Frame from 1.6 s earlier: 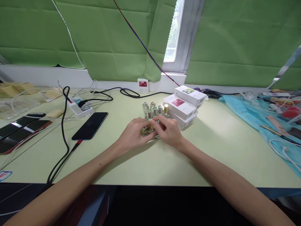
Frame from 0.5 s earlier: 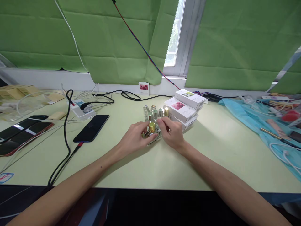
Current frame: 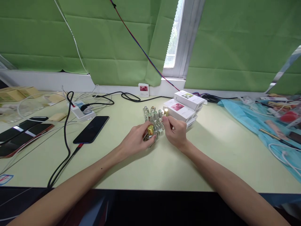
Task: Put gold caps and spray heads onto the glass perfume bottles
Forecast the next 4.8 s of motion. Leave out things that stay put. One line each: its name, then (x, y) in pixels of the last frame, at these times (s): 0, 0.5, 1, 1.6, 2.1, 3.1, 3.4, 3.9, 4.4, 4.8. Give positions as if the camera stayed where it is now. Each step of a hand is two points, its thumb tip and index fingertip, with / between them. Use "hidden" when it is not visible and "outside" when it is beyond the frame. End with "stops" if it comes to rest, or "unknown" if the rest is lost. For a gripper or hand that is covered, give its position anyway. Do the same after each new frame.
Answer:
square glass perfume bottle with gold cap: (151, 134) (149, 136) (149, 138) (145, 135) (145, 128) stops
left hand: (154, 136)/(153, 132) (152, 136)/(155, 129) (156, 132)/(152, 132) (151, 127)/(145, 133) (148, 124)/(144, 123) (140, 117)/(139, 118) (140, 123)/(140, 126) (140, 127)/(140, 131) stops
right hand: (164, 117)/(170, 130) (170, 113)/(170, 126) (171, 113)/(172, 125) (169, 114)/(172, 128) (168, 115)/(175, 128) (159, 120)/(169, 130) (155, 125)/(164, 133) (154, 128)/(156, 133) (155, 129)/(157, 134) (154, 133)/(157, 138)

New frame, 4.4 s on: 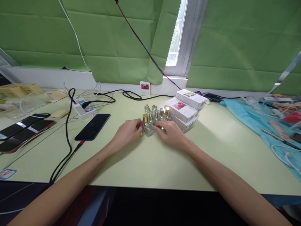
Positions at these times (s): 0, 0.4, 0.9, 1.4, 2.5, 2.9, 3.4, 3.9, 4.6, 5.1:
left hand: (141, 126)/(142, 130) (142, 127)/(142, 131) (142, 127)/(143, 131) (142, 127)/(142, 131) (143, 128)/(141, 133) (143, 128)/(141, 133) (143, 128)/(141, 133) (143, 129)/(142, 134) (144, 132)/(140, 139) (150, 140)/(142, 140)
right hand: (156, 127)/(157, 132) (155, 131)/(158, 136) (155, 132)/(158, 138) (154, 132)/(158, 138) (151, 136)/(156, 141) (151, 137)/(155, 143) (151, 137)/(154, 143) (151, 138)/(154, 142) (152, 137)/(152, 141) (154, 134)/(154, 138)

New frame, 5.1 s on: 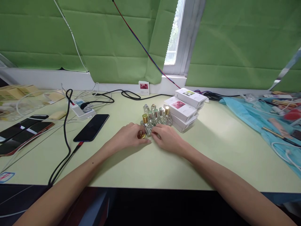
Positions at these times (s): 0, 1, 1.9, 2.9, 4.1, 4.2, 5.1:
gold cylindrical cap: (142, 135) (141, 128) (143, 127) (168, 123) (165, 127) (165, 128) (164, 130)
clear glass perfume bottle: (146, 109) (146, 109) (146, 109) (146, 109) (144, 113) (143, 115) (138, 123)
left hand: (150, 140)/(141, 141) (153, 125)/(148, 129) (151, 126)/(147, 125) (150, 105)/(149, 103) (151, 113)/(149, 113) (150, 113)/(149, 113) (143, 117)/(139, 117)
right hand: (154, 134)/(154, 138) (153, 131)/(149, 125) (151, 133)/(147, 122) (163, 119)/(165, 125) (160, 124)/(166, 130) (159, 125)/(165, 130) (158, 128)/(163, 133)

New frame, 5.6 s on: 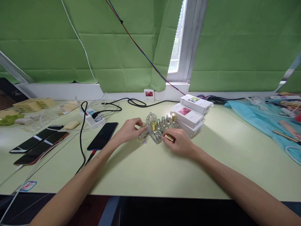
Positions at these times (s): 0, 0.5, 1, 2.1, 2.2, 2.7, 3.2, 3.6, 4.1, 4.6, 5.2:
gold cylindrical cap: (170, 137) (173, 132) (174, 131) (174, 131) (174, 131) (174, 132) (173, 133) (173, 133) (172, 134) stops
small gold spray head: (140, 137) (135, 138) hidden (136, 128) (136, 129) (135, 129) (134, 129) (134, 130) (134, 130) stops
left hand: (148, 127)/(143, 128) (140, 144)/(139, 140) (136, 139)/(135, 140) (144, 125)/(144, 127) (144, 125)/(144, 128) (144, 125)/(145, 128) (144, 125)/(144, 128) (145, 126)/(142, 129) (145, 125)/(140, 131) stops
right hand: (163, 137)/(164, 140) (167, 129)/(167, 133) (167, 129)/(167, 131) (167, 129)/(168, 133) (167, 129)/(168, 133) (167, 130)/(168, 134) (166, 131)/(167, 135) (166, 132)/(167, 136) (166, 133)/(167, 137) stops

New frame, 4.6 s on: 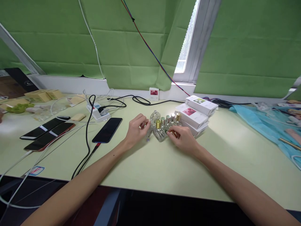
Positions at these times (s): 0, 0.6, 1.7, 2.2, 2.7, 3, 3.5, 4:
left hand: (150, 121)/(145, 128) (150, 121)/(146, 128) (150, 121)/(146, 129) (150, 121)/(146, 128) (150, 121)/(146, 128) (150, 121)/(146, 129) (151, 122)/(147, 128) (151, 122)/(150, 123)

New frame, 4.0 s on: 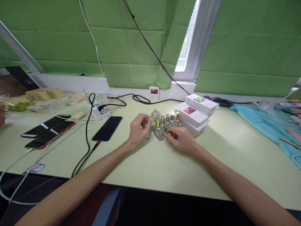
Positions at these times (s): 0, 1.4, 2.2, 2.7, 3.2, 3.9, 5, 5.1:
clear glass perfume bottle: (149, 131) (148, 131) (149, 134) (151, 135) stops
small gold spray head: (144, 123) hidden hidden hidden hidden (154, 125) stops
left hand: (150, 120)/(150, 122) (149, 116)/(151, 120) (154, 119)/(153, 125) (155, 121)/(154, 126) (157, 123)/(155, 127) (159, 131)/(156, 124) (155, 144)/(158, 125) (155, 144)/(156, 126)

